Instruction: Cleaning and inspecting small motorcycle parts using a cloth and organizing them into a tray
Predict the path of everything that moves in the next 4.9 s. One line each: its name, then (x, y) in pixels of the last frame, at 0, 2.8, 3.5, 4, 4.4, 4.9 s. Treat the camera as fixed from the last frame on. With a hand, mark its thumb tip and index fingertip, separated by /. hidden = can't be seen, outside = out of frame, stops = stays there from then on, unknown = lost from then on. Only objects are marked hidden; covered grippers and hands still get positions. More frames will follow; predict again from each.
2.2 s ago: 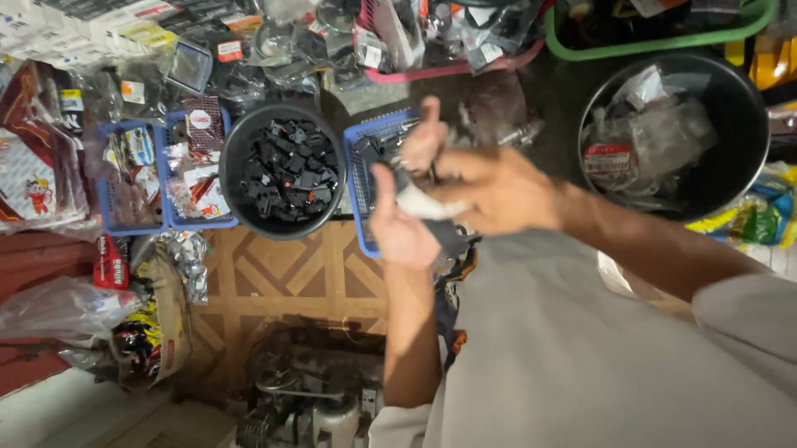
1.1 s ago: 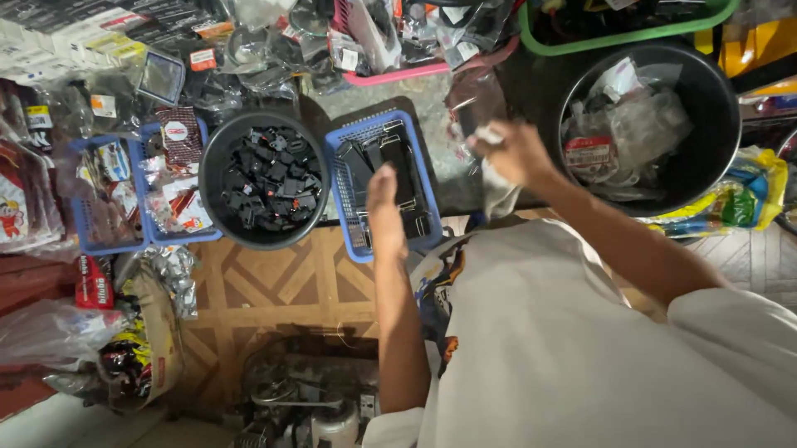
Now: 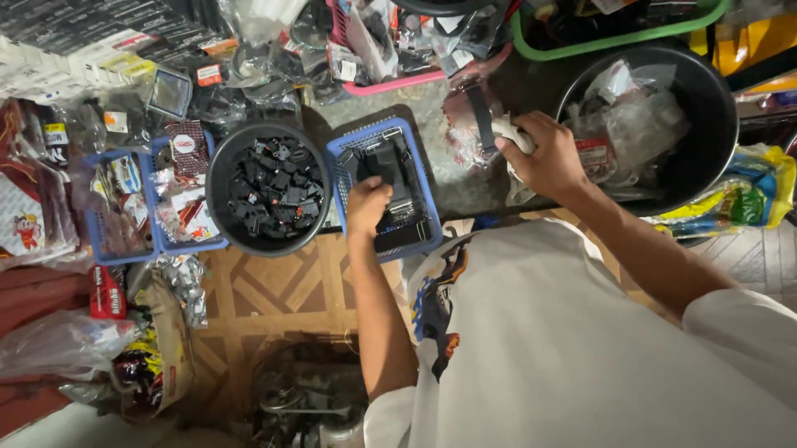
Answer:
white cleaning cloth: (513, 139) (453, 142) (398, 191) (402, 207) (406, 195) (464, 201)
black rubber strap with metal loops: (387, 168) (408, 180) (407, 203) (390, 200) (375, 197) (369, 203)
left hand: (388, 192)/(388, 188) (425, 240)/(392, 181) (424, 206)/(419, 182) (361, 205)/(405, 190) (342, 216)/(383, 169) (338, 210)/(356, 181)
right hand: (498, 144)/(510, 129) (468, 164)/(435, 181) (396, 203)/(384, 192) (387, 212)/(379, 210) (401, 214)/(406, 210) (434, 207)/(459, 198)

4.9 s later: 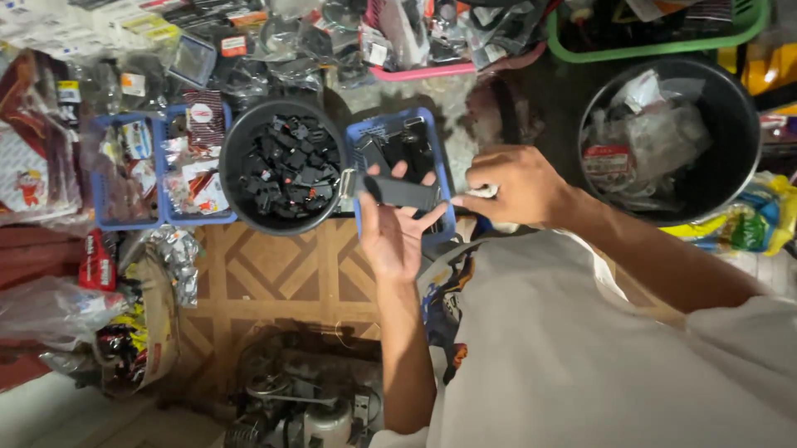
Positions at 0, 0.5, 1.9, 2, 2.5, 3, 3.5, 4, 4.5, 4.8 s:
white cleaning cloth: (488, 199) (502, 221) (466, 182) (456, 177) (455, 194) (460, 179) (447, 199) (438, 175) (439, 201) (439, 204)
black rubber strap with metal loops: (396, 192) (456, 178) (505, 112) stops
black rubber strap with metal loops: hidden hidden (429, 166) (435, 164) (445, 167) (453, 191) (412, 170) (419, 207) (441, 215) (440, 225)
left hand: (360, 198)/(379, 170) (461, 188)/(446, 184) (428, 208)/(418, 172) (445, 212)/(424, 168) (464, 234)/(438, 174) (460, 235)/(436, 172) (409, 203)/(409, 175) (377, 192)/(422, 175) (376, 193)/(440, 159) (375, 193)/(444, 167)
right hand: (458, 203)/(483, 196) (470, 211)/(473, 198) (457, 171)/(457, 149) (446, 185)/(439, 169) (460, 199)/(444, 192) (462, 176)/(448, 166) (436, 210)/(427, 201) (435, 184)/(429, 172) (438, 195)/(421, 197) (441, 205)/(426, 203)

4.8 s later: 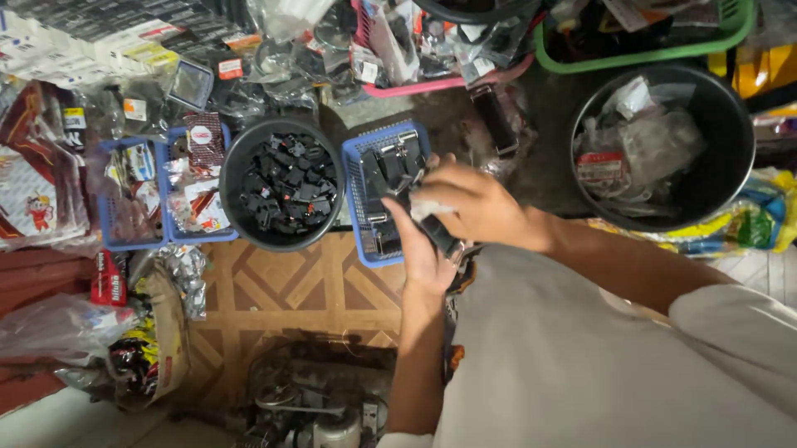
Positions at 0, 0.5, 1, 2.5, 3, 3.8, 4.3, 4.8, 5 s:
white cleaning cloth: (430, 207) (483, 240) (537, 184) (450, 188) (428, 210) (446, 224) (456, 201) (440, 190) (427, 206)
black rubber strap with metal loops: (433, 227) (428, 193) (489, 112) hidden (499, 110) stops
black rubber strap with metal loops: hidden hidden hidden (409, 179) (410, 181) (388, 190) (429, 201) (488, 232) (410, 178)
left hand: (368, 196)/(436, 168) (405, 183)/(428, 181) (415, 185)/(411, 181) (418, 207)/(400, 162) (390, 178)/(394, 145) (361, 183)/(358, 150) (386, 180)/(420, 186) (425, 189)/(448, 168) (368, 169)/(391, 138)
right hand: (432, 207)/(417, 206) (460, 230)/(460, 211) (498, 138)/(506, 135) (446, 191)/(439, 178) (438, 210)/(436, 219) (445, 223)/(449, 225) (452, 198)/(452, 182) (432, 184)/(432, 164) (444, 210)/(434, 198)

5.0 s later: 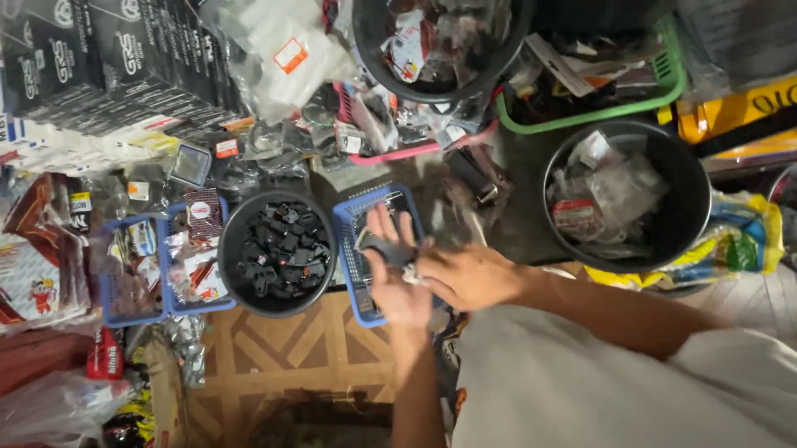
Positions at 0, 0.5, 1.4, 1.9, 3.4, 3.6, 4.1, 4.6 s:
white cleaning cloth: (415, 274) (488, 266) (511, 245) (507, 253) (452, 214) (397, 225) (432, 263) (407, 251)
black rubber strap with metal loops: (395, 253) (447, 244) (470, 183) stops
long black rubber strap with metal loops: hidden hidden hidden (373, 248) (403, 268) (411, 269) (392, 283) (410, 276)
left hand: (358, 244)/(378, 214) (403, 235)/(426, 240) (399, 244)/(373, 246) (384, 255)/(372, 243) (380, 259)/(379, 236) (388, 269)/(384, 238) (356, 270)/(383, 276) (411, 263)/(415, 242)
right hand: (430, 278)/(421, 265) (473, 261)/(464, 248) (503, 214)/(511, 201) (503, 233)/(509, 229) (400, 259)/(398, 250) (390, 229)/(392, 219) (421, 264)/(420, 259) (396, 254)/(395, 243)

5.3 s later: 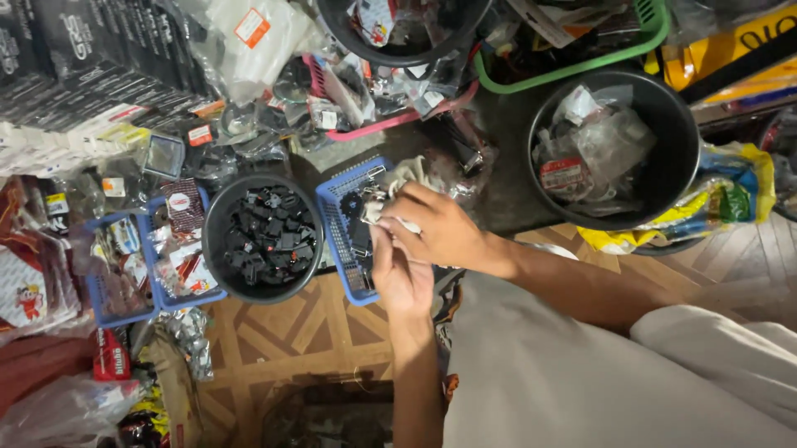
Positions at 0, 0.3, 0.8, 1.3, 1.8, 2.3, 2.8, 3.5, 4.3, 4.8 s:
white cleaning cloth: (401, 189) (405, 199) (454, 232) (476, 250) (499, 201) (502, 192) (477, 206) (387, 193) (407, 161) (423, 219)
long black rubber strap with metal loops: (396, 236) (387, 230) (360, 235) (419, 212) (448, 139) (459, 140) (442, 143) stops
wide black rubber strap with metal loops: hidden hidden hidden hidden hidden hidden (375, 235) (386, 204) (397, 195) (387, 192)
left hand: (375, 233)/(373, 208) (364, 230)/(364, 206) (305, 229)/(294, 196) (374, 218)/(385, 201) (343, 237)/(343, 225) (383, 217)/(357, 210) (371, 229)/(362, 214) (366, 204)/(368, 184) (372, 197)/(370, 163) (347, 187)/(362, 147)
right hand: (384, 224)/(383, 217) (391, 223)/(389, 219) (435, 231)/(430, 225) (446, 226)/(444, 218) (475, 161)/(478, 152) (494, 153)/(500, 141) (463, 194)/(457, 181) (375, 199)/(371, 192) (385, 153)/(382, 144) (382, 183)/(375, 179)

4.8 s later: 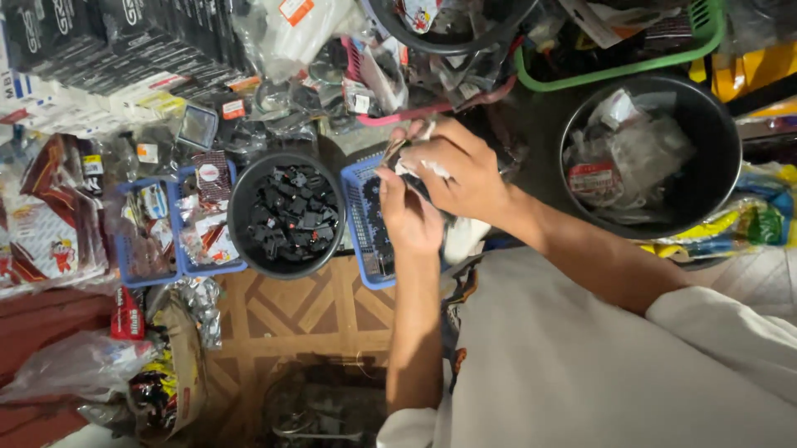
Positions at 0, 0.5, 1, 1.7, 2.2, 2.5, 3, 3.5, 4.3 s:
white cleaning cloth: (448, 205) (427, 167) (427, 163) (433, 218) (417, 216) (411, 204) (417, 222) (509, 226) (512, 190)
wide black rubber strap with metal loops: (413, 178) (402, 178) (401, 179) (345, 201) (384, 196) (382, 188) (363, 213) (465, 170) (478, 139)
left hand: (375, 169)/(393, 131) (370, 182)/(372, 140) (364, 189)/(367, 142) (281, 203)/(283, 154) (337, 184)/(375, 153) (344, 187)/(373, 152) (320, 206)/(343, 174) (415, 192)/(423, 184) (422, 202)/(422, 201)
right hand: (412, 165)/(405, 162) (401, 171)/(401, 162) (403, 163)/(401, 160) (417, 209)/(415, 206) (396, 217)/(394, 211) (385, 202)/(384, 196) (406, 227)/(405, 220) (484, 198)/(483, 187) (497, 165)/(501, 151)

